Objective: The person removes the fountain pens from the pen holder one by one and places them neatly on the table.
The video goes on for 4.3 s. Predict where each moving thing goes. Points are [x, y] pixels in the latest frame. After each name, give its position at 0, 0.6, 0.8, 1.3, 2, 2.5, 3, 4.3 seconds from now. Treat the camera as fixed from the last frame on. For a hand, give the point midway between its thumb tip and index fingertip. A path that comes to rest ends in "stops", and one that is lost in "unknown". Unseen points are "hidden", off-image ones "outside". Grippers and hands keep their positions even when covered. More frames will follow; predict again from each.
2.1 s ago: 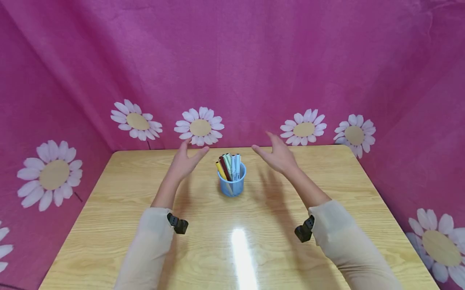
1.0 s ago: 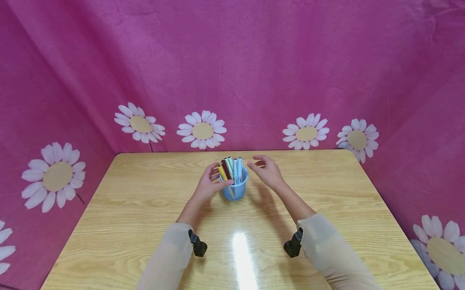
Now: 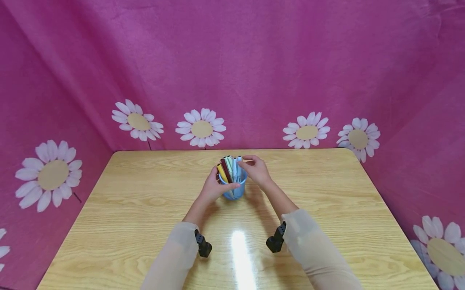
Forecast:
light blue fountain pen: [239, 173] [239, 173] [239, 173] [243, 165] [247, 151] [254, 151] [260, 156] [266, 175]
right hand: [243, 159] [242, 161] [242, 161] [245, 151] [250, 137] [257, 135] [263, 139] [266, 157]

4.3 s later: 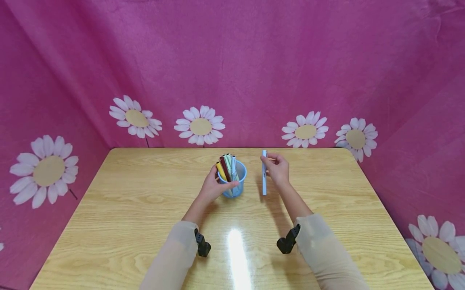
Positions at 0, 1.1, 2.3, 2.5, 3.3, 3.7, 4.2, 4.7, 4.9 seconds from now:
light blue fountain pen: [264, 173] [262, 182] [259, 186] [259, 188] [259, 189] [259, 190] [255, 191] stops
right hand: [265, 156] [262, 164] [258, 170] [259, 171] [259, 174] stops

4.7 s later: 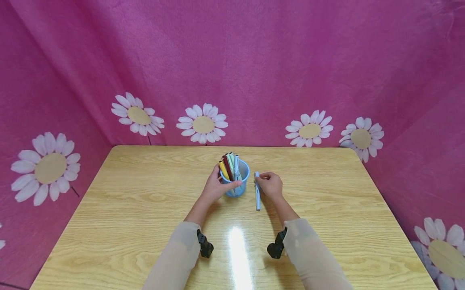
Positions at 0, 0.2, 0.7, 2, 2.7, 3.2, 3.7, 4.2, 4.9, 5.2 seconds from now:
right hand: [259, 176] [260, 175] [260, 170] [247, 155] [241, 157] stops

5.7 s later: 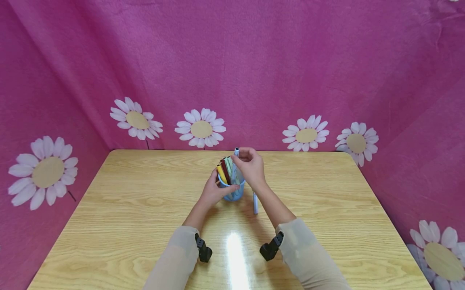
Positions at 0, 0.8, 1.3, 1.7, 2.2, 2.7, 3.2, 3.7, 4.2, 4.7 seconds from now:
light blue fountain pen: [235, 168] [238, 161] [245, 160] [251, 160] [257, 165] [265, 172] [269, 179] [269, 186] [269, 190] [265, 191]
right hand: [237, 154] [241, 144] [247, 142] [253, 142] [259, 146] [267, 153] [270, 159] [270, 166] [270, 170] [266, 172]

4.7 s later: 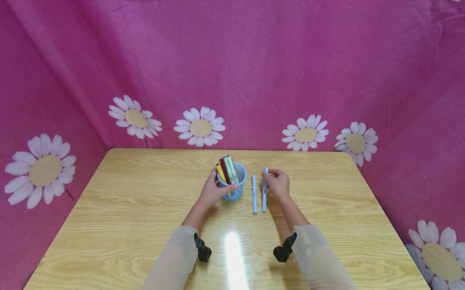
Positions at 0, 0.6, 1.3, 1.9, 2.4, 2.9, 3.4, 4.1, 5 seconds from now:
right hand: [265, 171] [264, 175] [262, 178] [261, 177] [260, 178] [260, 178] [260, 178] [262, 175] [245, 159]

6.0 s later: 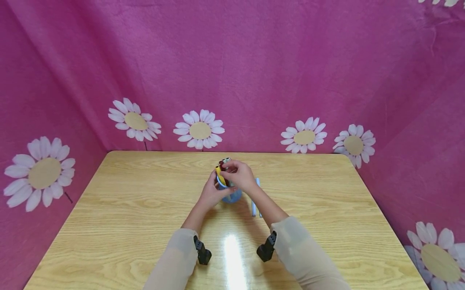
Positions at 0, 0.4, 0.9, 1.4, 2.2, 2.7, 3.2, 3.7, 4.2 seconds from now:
yellow fountain pen: [222, 178] [222, 178] [222, 178] [222, 179] [223, 179] [228, 176] [232, 171] [237, 166] [241, 162]
right hand: [225, 168] [223, 169] [223, 170] [222, 174] [222, 175] [226, 167] [233, 159] [238, 152] [244, 146]

